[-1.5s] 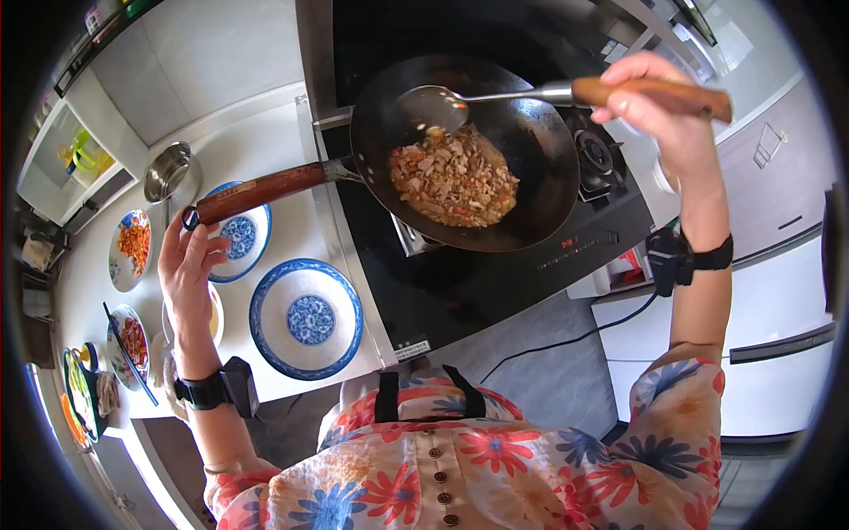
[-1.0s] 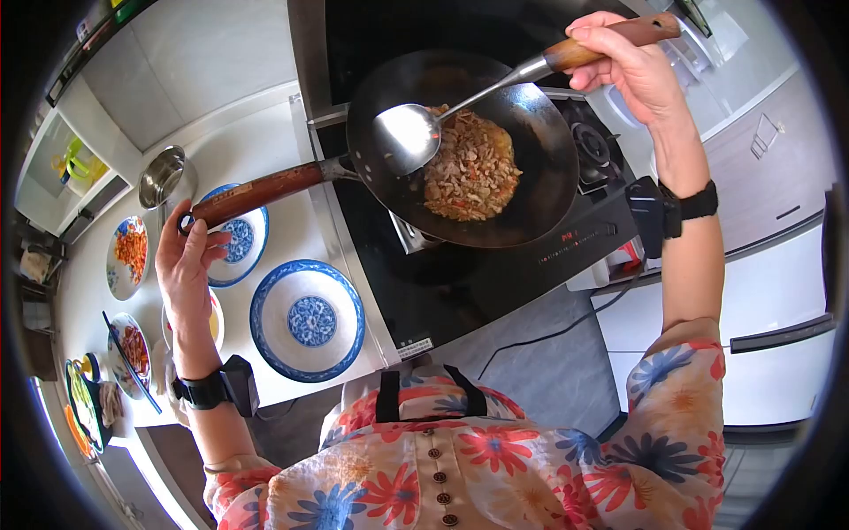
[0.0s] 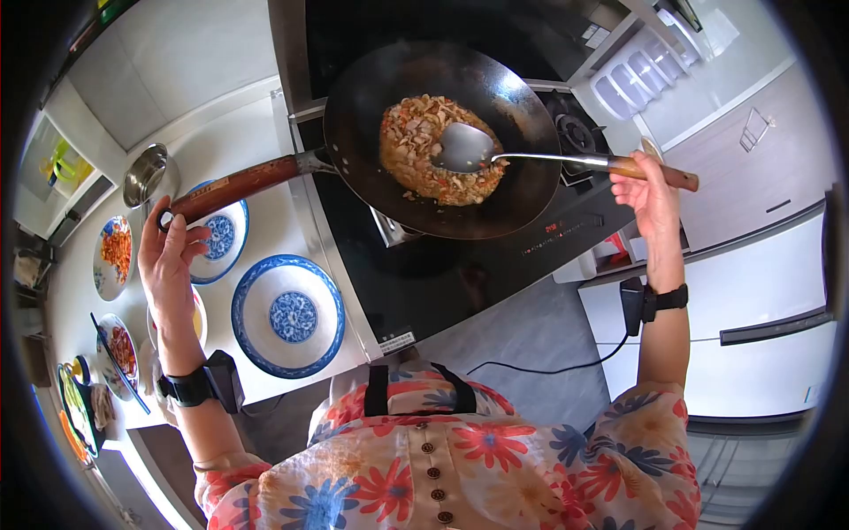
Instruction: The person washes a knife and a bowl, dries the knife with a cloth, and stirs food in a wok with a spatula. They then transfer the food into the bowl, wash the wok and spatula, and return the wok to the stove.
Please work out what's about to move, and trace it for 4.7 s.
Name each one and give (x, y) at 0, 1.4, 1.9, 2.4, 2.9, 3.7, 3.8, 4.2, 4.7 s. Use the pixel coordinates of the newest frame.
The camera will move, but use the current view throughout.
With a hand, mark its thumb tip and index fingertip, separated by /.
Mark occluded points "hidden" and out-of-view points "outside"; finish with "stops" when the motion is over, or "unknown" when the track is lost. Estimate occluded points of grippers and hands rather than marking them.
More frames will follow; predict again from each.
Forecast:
metal spatula with wooden handle: (557, 158) (543, 176) (561, 130) (553, 124) (540, 113) (557, 156) (551, 153) (584, 135) (542, 109)
left hand: (176, 217)/(171, 197) (172, 258)/(167, 235) (244, 384)/(231, 370) (281, 357)/(280, 352) (281, 357)/(279, 344) (281, 364)/(275, 348) (286, 361)/(281, 347) stops
right hand: (639, 152)/(630, 157) (625, 178)/(613, 183) (632, 120)/(623, 116) (619, 129)/(611, 114) (622, 93)/(611, 88) (640, 156)/(627, 157) (632, 154)/(622, 155) (647, 90)/(638, 97) (619, 99)/(610, 93)

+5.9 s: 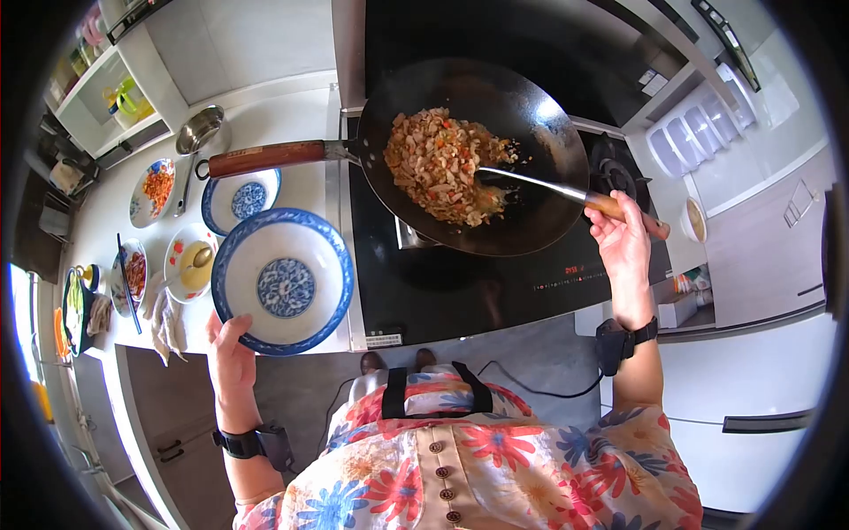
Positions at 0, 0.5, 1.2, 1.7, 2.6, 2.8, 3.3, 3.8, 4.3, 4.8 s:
metal spatula with wooden handle: (550, 187) (564, 190) (592, 151) (616, 160) (584, 155) (597, 135) (615, 128) (558, 112) (528, 106) (501, 76)
large blue-rimmed patterned bowl: (283, 282) (348, 186) (425, 130) (392, 134) (353, 176) (393, 153) (409, 145) (328, 212) (301, 260) (323, 262)
left hand: (241, 318)/(239, 289) (287, 202)/(302, 199) (393, 137)/(396, 148) (337, 164)/(349, 148) (296, 191)/(311, 186) (346, 156)/(358, 165) (361, 157)/(373, 156) (268, 244)/(277, 219) (252, 293)/(255, 267) (270, 289)/(276, 265)
right hand: (625, 195)/(613, 193) (648, 207)/(636, 204) (698, 236)/(694, 211) (692, 148)/(685, 150) (693, 196)/(676, 187) (726, 186)/(708, 174) (717, 199)/(711, 178) (626, 107)/(620, 99) (609, 119)/(602, 101) (596, 15)/(574, 13)

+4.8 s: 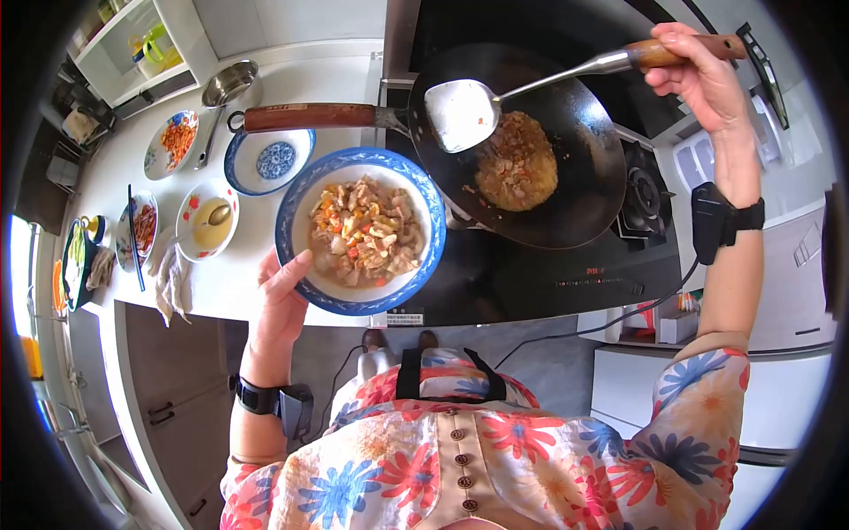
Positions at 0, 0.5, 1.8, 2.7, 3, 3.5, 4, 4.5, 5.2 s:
metal spatula with wooden handle: (573, 73) (619, 135) (635, 127) (620, 109) (600, 111) (616, 108) (582, 80) (616, 116) (661, 160)
large blue-rimmed patterned bowl: (361, 232) (381, 233) (449, 129) (415, 177) (381, 221) (384, 231) (388, 241) stops
left hand: (303, 255)/(309, 230) (317, 251)/(323, 227) (389, 127)/(401, 133) (312, 187)/(328, 173) (291, 243)/(305, 220) (299, 253)/(310, 230) (302, 261)/(314, 243) stops
right hand: (673, 39)/(651, 30) (699, 126)/(688, 110) (753, 182)/(737, 169) (671, 132)/(668, 120) (659, 138)/(657, 131) (709, 119)/(695, 101) (662, 34)/(647, 31) (686, 95)/(676, 79) (733, 136)/(724, 139)

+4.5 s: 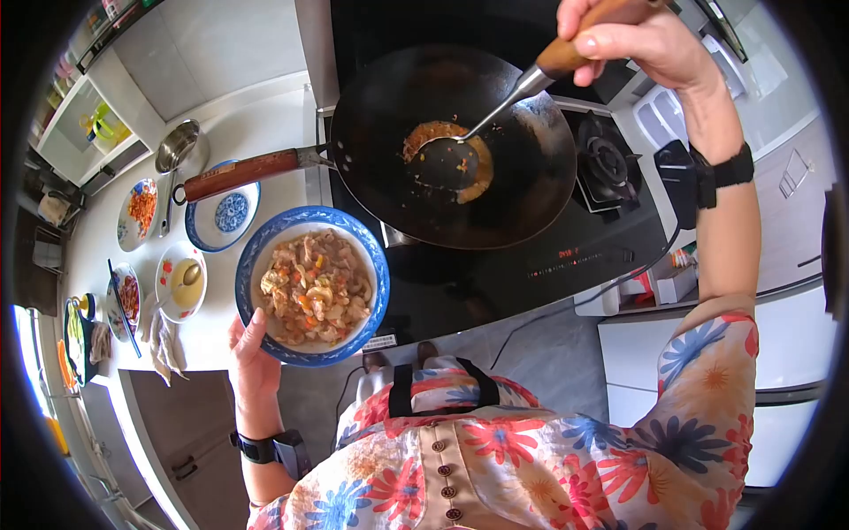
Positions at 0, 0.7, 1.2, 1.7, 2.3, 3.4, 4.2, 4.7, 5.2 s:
metal spatula with wooden handle: (515, 97) (608, 126) (519, 148) (553, 118) (587, 128) (545, 118) (531, 132) (517, 160) (529, 165)
large blue-rimmed patterned bowl: (313, 286) (310, 287) (312, 258) (342, 177) (361, 172) (300, 302) stops
left hand: (256, 313)/(266, 292) (251, 315)/(261, 293) (245, 287)/(259, 260) (276, 188)/(296, 186) (294, 185)/(316, 184) (272, 329)/(279, 322) (461, 334)/(465, 336) (476, 323)/(486, 323) (451, 351)/(446, 346)
right hand: (592, 47)/(579, 33) (681, 80)/(673, 86) (617, 157)/(604, 157) (732, 158)/(710, 139) (748, 266)/(748, 233) (628, 124)/(622, 109) (606, 157)/(605, 135) (614, 189)/(608, 172) (631, 194)/(628, 175)

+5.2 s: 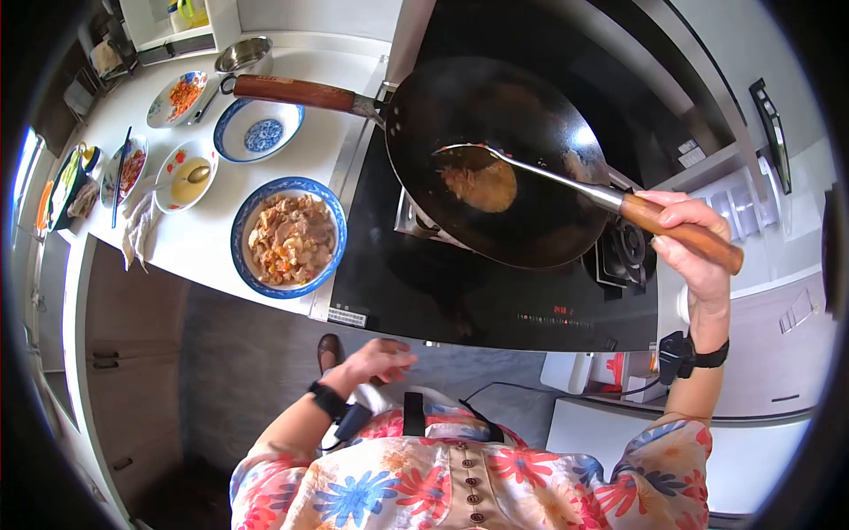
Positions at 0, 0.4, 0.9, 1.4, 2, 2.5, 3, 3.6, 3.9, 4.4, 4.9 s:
metal spatula with wooden handle: (570, 183) (572, 161) (561, 141) (630, 158) (513, 133) (535, 131) (483, 182) (560, 108) (574, 133) (567, 146) (522, 120)
large blue-rimmed patterned bowl: (289, 237) (289, 237) (289, 235) (292, 237) (302, 233) (297, 232) (293, 233) (303, 232) stops
left hand: (413, 359)/(409, 354) (267, 308)/(277, 300) (257, 267)/(267, 261) (259, 282)/(268, 268) (256, 276)/(264, 253) (247, 262)/(259, 247) (244, 261)/(257, 246) (254, 256)/(267, 244) stops
right hand: (659, 245)/(663, 225) (644, 221)/(643, 198) (643, 189)/(636, 166) (709, 142)/(699, 137) (601, 105)/(590, 107) (670, 116)/(652, 112) (749, 262)/(736, 214) (647, 131)/(641, 117) (691, 132)/(676, 115) (645, 102)/(636, 104) (623, 74)/(608, 78)

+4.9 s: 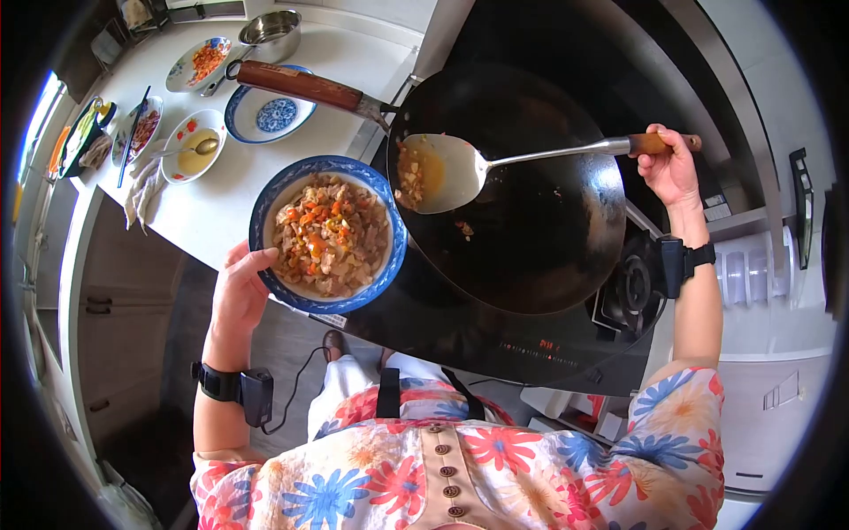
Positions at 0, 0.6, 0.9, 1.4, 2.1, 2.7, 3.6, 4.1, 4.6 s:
metal spatula with wooden handle: (557, 152) (515, 269) (596, 189) (595, 155) (632, 181) (551, 155) (650, 190) (586, 171) (564, 162)
left hand: (268, 252)/(282, 236) (265, 242)/(279, 233) (270, 250)/(286, 235) (271, 261)/(285, 245) (275, 264)/(287, 248) (282, 255)/(295, 239) (278, 247)/(294, 235) (280, 253)/(294, 236) (283, 245)/(296, 228)
right hand: (664, 129)/(650, 129) (705, 437)/(736, 417) (771, 269)/(766, 242) (680, 172)/(676, 158) (718, 162)/(709, 158) (644, 117)/(632, 119) (748, 196)/(739, 186) (677, 161)/(667, 156) (750, 184)/(734, 161)

